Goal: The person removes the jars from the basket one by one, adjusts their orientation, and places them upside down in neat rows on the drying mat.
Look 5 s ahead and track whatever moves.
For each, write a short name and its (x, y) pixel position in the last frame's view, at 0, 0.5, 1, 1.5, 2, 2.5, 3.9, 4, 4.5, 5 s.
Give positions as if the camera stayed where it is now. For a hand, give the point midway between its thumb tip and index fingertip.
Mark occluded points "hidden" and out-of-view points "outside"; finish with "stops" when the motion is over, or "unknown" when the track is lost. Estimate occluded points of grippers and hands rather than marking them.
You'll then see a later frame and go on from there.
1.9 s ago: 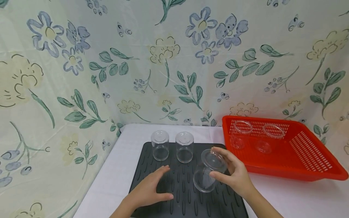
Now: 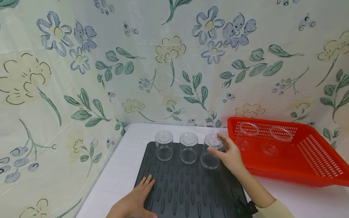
right hand: (216, 141) (214, 141) (214, 142) (214, 143) (220, 143) (233, 140) (255, 126) (255, 125) (256, 127) (255, 129)

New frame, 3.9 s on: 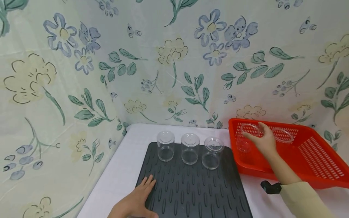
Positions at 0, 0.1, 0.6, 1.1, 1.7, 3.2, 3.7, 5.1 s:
clear plastic jar: (247, 138) (247, 138) (247, 138) (247, 138) (247, 138) (252, 137) (252, 138) (230, 160)
right hand: (256, 127) (257, 126) (257, 128) (256, 130) (254, 130) (262, 128) (264, 130) (240, 150)

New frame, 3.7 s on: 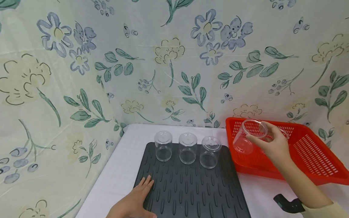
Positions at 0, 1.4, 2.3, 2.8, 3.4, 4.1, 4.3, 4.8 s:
clear plastic jar: (249, 136) (228, 158) (214, 167) (210, 169) (204, 173) (201, 176) (201, 176) (199, 174)
right hand: (260, 128) (237, 148) (221, 159) (216, 160) (210, 164) (207, 167) (207, 167) (205, 177)

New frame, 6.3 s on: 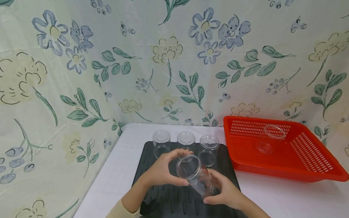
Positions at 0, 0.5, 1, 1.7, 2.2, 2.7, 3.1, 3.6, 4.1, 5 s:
clear plastic jar: (197, 176) (197, 175) (198, 176) (199, 178) (199, 180) (197, 182) (197, 183) (198, 180) (197, 183) (191, 182)
left hand: (192, 168) (186, 169) (185, 175) (191, 187) (196, 193) (197, 193) (197, 194) (183, 189) (157, 186) (148, 197)
right hand: (205, 184) (211, 179) (215, 174) (213, 169) (208, 169) (203, 170) (203, 170) (204, 168) (203, 170) (195, 170)

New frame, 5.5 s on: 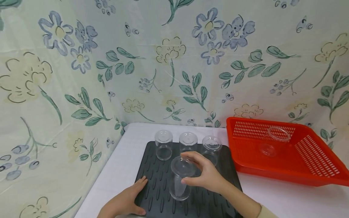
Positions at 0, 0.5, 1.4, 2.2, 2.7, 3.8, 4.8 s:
clear plastic jar: (182, 178) (171, 170) (161, 173) stops
right hand: (184, 167) (172, 160) (162, 166) (166, 165) (189, 161) (251, 145) (279, 133)

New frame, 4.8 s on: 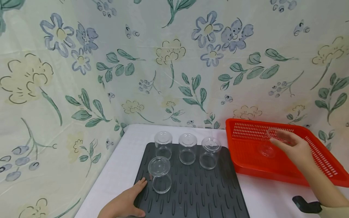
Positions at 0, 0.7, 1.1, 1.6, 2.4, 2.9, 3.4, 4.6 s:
clear plastic jar: (273, 142) (273, 142) (273, 142) (272, 142) (273, 142) (273, 141) (270, 141) (260, 146)
right hand: (278, 134) (288, 130) (290, 131) (285, 133) (285, 135) (285, 133) (281, 132) (270, 137)

